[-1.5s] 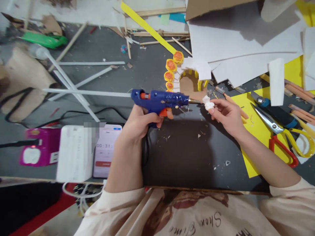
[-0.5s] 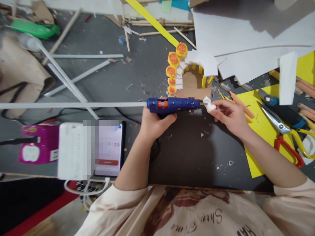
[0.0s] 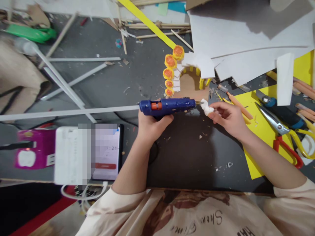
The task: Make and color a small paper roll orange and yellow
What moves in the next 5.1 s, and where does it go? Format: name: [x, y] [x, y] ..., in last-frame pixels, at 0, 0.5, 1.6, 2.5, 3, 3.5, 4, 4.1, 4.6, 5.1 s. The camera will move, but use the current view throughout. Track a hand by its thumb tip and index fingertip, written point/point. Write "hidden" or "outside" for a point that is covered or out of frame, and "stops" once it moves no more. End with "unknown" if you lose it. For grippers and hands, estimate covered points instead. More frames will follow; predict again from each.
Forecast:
blue hot glue gun: [164, 107] [152, 100] [134, 70] stops
small white paper roll: [207, 108] [207, 109] [207, 109] [218, 102] [208, 109] [208, 111] [208, 111] [208, 112] stops
cardboard arch craft with orange-yellow rolls: [188, 75] [188, 75] [190, 77] [194, 80] stops
left hand: [170, 115]/[166, 117] [165, 107]/[163, 108] [187, 104]/[171, 74] [182, 102]/[166, 80] [208, 115]/[209, 107] [200, 116]/[206, 109] [198, 117]/[205, 111] [198, 117]/[205, 111] [199, 117]/[205, 113] [199, 116]/[205, 116]
right hand: [206, 114]/[207, 112] [207, 115]/[206, 110] [206, 116]/[205, 110] [216, 109]/[215, 105] [208, 114]/[206, 112] [206, 115]/[206, 113] [204, 116]/[206, 114] [203, 117]/[206, 115] [202, 117]/[205, 116] [201, 118]/[204, 117]

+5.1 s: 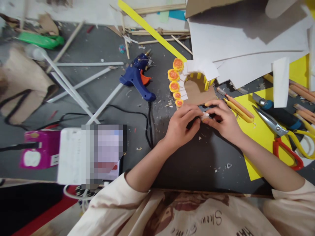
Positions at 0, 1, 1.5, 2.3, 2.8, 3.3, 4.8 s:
left hand: [198, 118]/[204, 118] [197, 119]/[200, 116] [201, 117]/[195, 105] [201, 119]/[198, 108] [200, 119]/[195, 105] [201, 120]/[195, 105] [197, 116]/[202, 117]

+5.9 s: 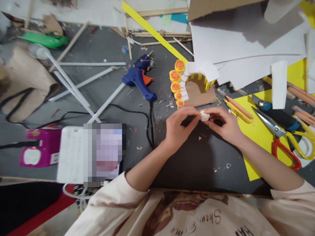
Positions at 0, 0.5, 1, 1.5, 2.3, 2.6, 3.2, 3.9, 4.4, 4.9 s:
left hand: [198, 115]/[200, 116] [199, 115]/[201, 118] [201, 116]/[202, 116] [200, 117]/[202, 115] [201, 118]/[203, 113] [199, 117]/[205, 113] [198, 119]/[203, 106] [200, 118]/[203, 114] [201, 116]/[203, 110] [201, 118]/[204, 111]

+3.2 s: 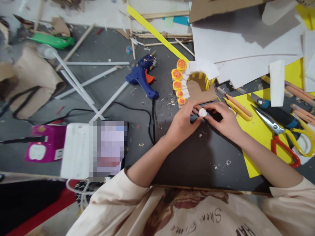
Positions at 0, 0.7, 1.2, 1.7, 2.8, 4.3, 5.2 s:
orange colored pencil: [239, 106] [239, 106] [239, 106] [239, 106] [235, 103] [229, 117] [225, 120]
left hand: [199, 117]/[203, 104] [200, 116]/[203, 112] [201, 114]/[204, 108] stops
right hand: [204, 116]/[201, 110] [203, 117]/[203, 113] [204, 115]/[202, 110] [204, 116]/[203, 112] [228, 105]/[235, 106] [210, 113]/[212, 113] [206, 118]/[209, 118]

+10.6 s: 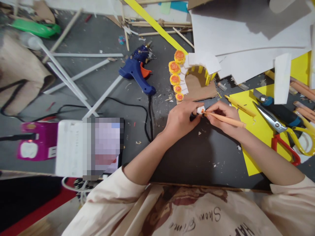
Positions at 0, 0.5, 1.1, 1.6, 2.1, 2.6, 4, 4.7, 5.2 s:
orange colored pencil: [225, 119] [225, 119] [224, 118] [224, 118] [224, 117] [227, 118] [233, 113] [231, 114] [236, 111]
right hand: [206, 117]/[208, 117] [205, 116]/[206, 116] [205, 115]/[206, 114] [206, 113]/[207, 114] [207, 113]/[208, 114] [207, 114]/[209, 117] [215, 105]/[208, 105] [213, 107]/[207, 105] [222, 103]/[213, 102]

